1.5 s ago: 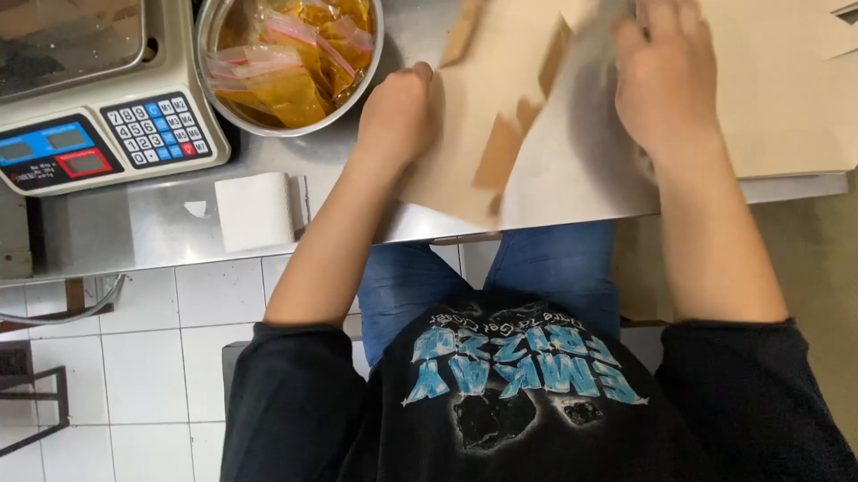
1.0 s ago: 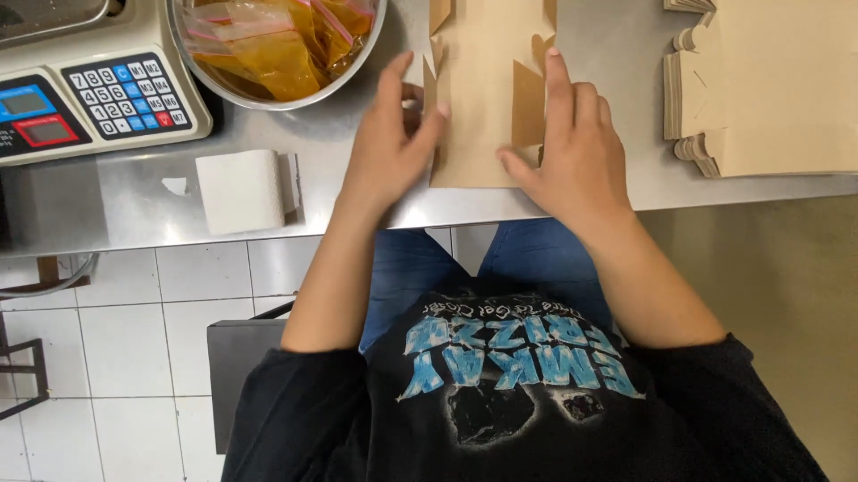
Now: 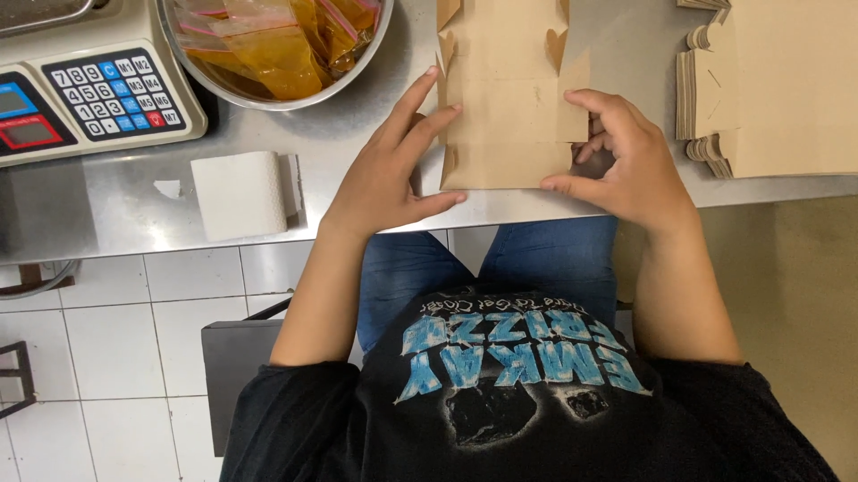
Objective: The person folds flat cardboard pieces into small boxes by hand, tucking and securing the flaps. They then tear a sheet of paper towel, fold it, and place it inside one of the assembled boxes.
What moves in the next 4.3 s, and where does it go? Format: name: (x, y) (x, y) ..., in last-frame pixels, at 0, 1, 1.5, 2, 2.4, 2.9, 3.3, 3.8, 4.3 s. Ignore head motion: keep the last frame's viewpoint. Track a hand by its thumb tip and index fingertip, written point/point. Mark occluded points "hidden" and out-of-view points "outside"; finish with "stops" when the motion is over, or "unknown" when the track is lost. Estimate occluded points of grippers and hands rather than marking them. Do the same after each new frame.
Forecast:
brown foldable cardboard box: (504, 80) (507, 76) (515, 63) (528, 56) (522, 60) (533, 56) (551, 76) (554, 81) (565, 79)
left hand: (468, 192)/(461, 113) (465, 201)/(443, 101) (448, 164)/(419, 79) (427, 134)/(386, 77) (452, 172)/(448, 159) (451, 138)/(443, 139) (458, 127)/(449, 135) (461, 118)/(447, 128) (467, 123)/(446, 109)
right hand: (545, 189)/(568, 100) (553, 179)/(580, 95) (552, 187)/(583, 111) (478, 195)/(516, 132) (465, 176)/(472, 138) (490, 117)/(489, 121) (489, 111)/(489, 119) (492, 109)/(490, 119) (495, 112)/(485, 112)

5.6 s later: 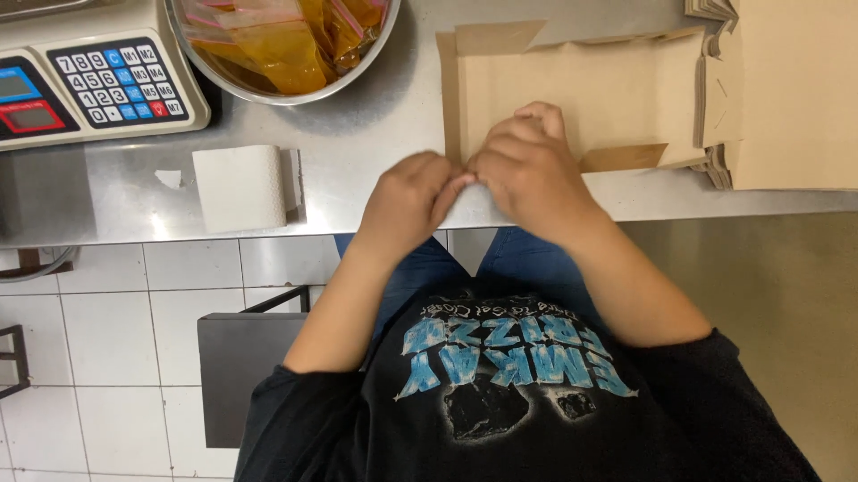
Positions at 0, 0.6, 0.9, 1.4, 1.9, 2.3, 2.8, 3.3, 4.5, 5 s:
brown foldable cardboard box: (574, 96) (529, 107) (534, 70) (560, 76) (530, 121) (520, 123) (521, 116) stops
left hand: (473, 180)/(462, 182) (418, 192)/(419, 191) (516, 185)/(502, 198) (528, 150)/(525, 158) (597, 153)/(587, 153) (609, 144)/(596, 144) (622, 133)/(600, 143) (622, 135)/(603, 141) (640, 146)/(626, 154) (624, 153)/(613, 164)
right hand: (466, 164)/(476, 175) (540, 210)/(539, 215) (645, 176)/(599, 133) (617, 178)/(601, 174) (708, 135)/(689, 102) (662, 158)/(643, 169) (660, 136)/(664, 145) (656, 132)/(659, 135) (668, 141)/(678, 136) (653, 141)/(646, 158)

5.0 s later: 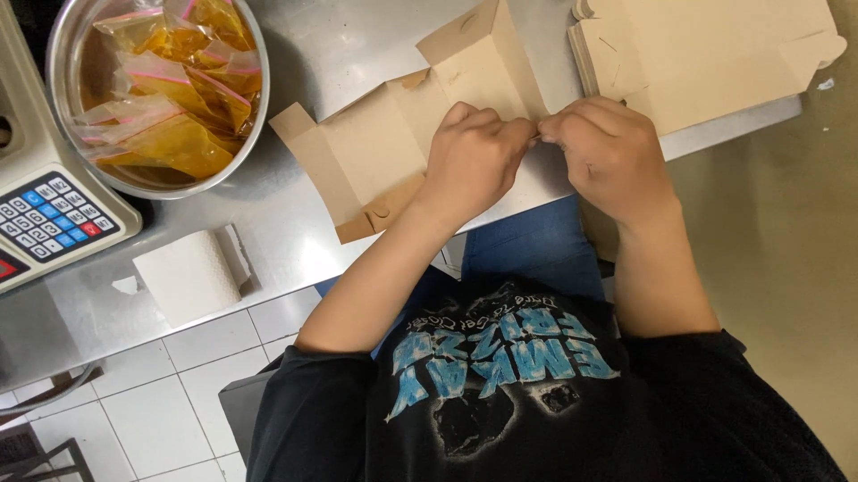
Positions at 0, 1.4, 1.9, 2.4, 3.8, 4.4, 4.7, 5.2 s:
brown foldable cardboard box: (413, 127) (416, 83) (380, 91) (396, 81) (444, 74) (400, 76) (395, 75) (418, 57)
left hand: (525, 136)/(519, 149) (411, 193)/(364, 137) (356, 173)/(325, 119) (340, 160)/(345, 116) (337, 63)/(357, 32) (376, 163)/(353, 140) (355, 154)/(349, 153) (383, 141)/(372, 143)
right hand: (542, 119)/(544, 135) (522, 77)/(540, 24) (460, 158)/(453, 96) (474, 75)/(432, 89) (463, 145)/(473, 158) (410, 138)/(420, 150) (427, 148)/(434, 146) (415, 110)/(434, 133)

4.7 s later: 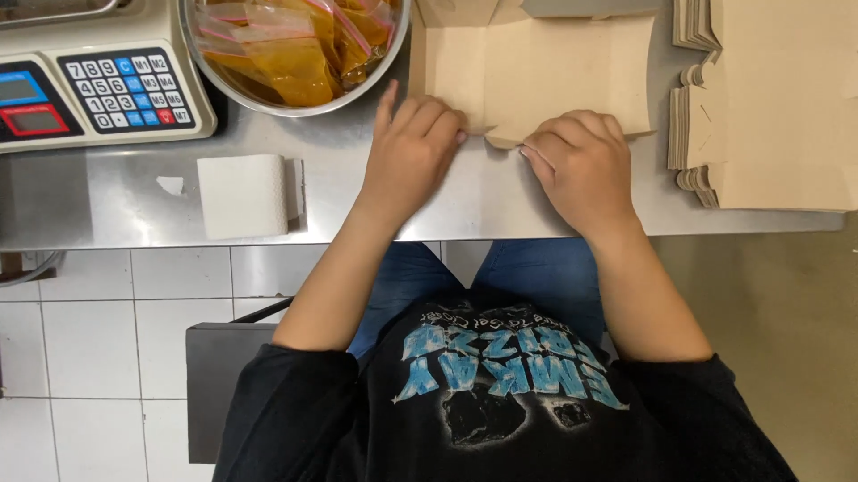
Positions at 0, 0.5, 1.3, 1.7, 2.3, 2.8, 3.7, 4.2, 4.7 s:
brown foldable cardboard box: (526, 70) (557, 60) (561, 66) (566, 66) (565, 65) (566, 67) (559, 61) (544, 89) (516, 62)
left hand: (460, 129)/(455, 126) (485, 126)/(475, 124) (498, 102)/(492, 113) (495, 105)/(492, 114) (498, 106)/(493, 117) (497, 112)/(500, 123) (512, 119)/(501, 132) (482, 92)/(478, 96) (521, 75)/(535, 48)
right hand: (525, 146)/(530, 146) (536, 106)/(546, 132) (522, 109)/(517, 125) (522, 109)/(517, 125) (518, 114)/(544, 131) (534, 105)/(550, 129) (536, 98)/(535, 130) outside (584, 30)/(585, 9)

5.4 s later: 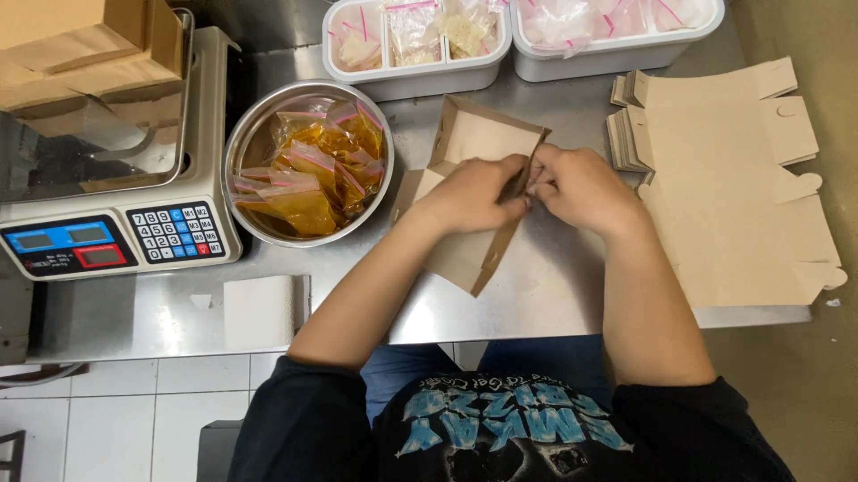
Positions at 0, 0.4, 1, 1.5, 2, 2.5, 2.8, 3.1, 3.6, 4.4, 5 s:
brown foldable cardboard box: (469, 190) (457, 179) (450, 191) (495, 198) (482, 157) (480, 131) (485, 129) (485, 137) (482, 141) (488, 138) (489, 135)
left hand: (523, 204)/(527, 170) (494, 173)/(502, 171) (491, 184)/(488, 191) (544, 229)/(539, 228) (498, 213)/(493, 180) (500, 179)/(483, 182) (503, 179)/(491, 183) (507, 177)/(492, 187) (501, 177)/(491, 186) (488, 181)/(482, 173) (496, 175)/(486, 174)
right hand: (545, 184)/(538, 179) (522, 180)/(520, 176) (514, 199)/(511, 180) (583, 234)/(611, 195) (542, 191)/(554, 196) (527, 172)/(527, 181) (531, 166)/(530, 173) (523, 168)/(521, 173) (525, 168)/(524, 174) (528, 170)/(518, 174) (535, 175)/(511, 174)

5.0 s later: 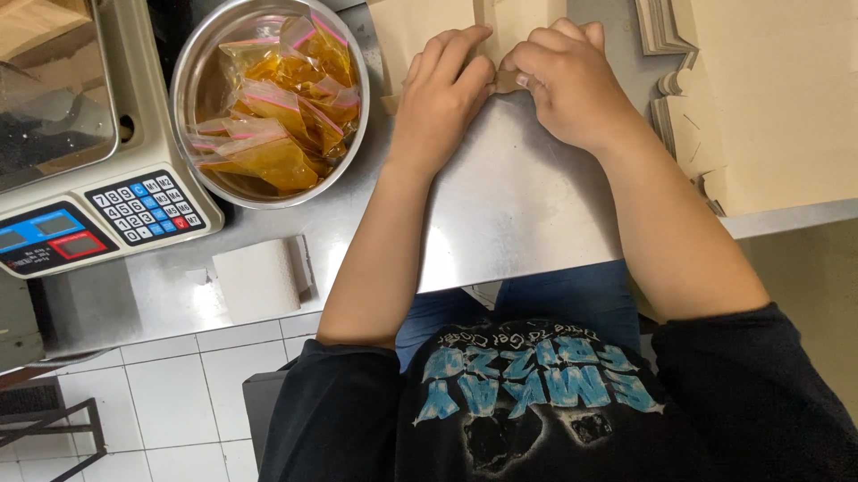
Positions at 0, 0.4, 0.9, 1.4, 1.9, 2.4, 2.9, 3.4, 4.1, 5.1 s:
brown foldable cardboard box: (477, 29) (478, 27) (492, 25) (507, 61) (499, 84) (499, 86) (494, 104) (495, 102) (494, 95) (461, 52)
left hand: (491, 83)/(479, 84) (487, 88)/(489, 64) (502, 94)/(494, 87) (489, 110)/(478, 126) (442, 144)/(468, 133) (460, 75)/(408, 13) (413, 90)/(413, 11) (407, 69)/(415, 17) (477, 69)/outside (485, 151)/(481, 78)
right hand: (541, 76)/(511, 79) (505, 81)/(520, 83) (514, 87)/(517, 104) (564, 29)/outside (574, 94)/(579, 48) (541, 25)/outside (567, 51)/outside (568, 58)/outside (569, 47)/(555, 9) (533, 116)/(556, 98)

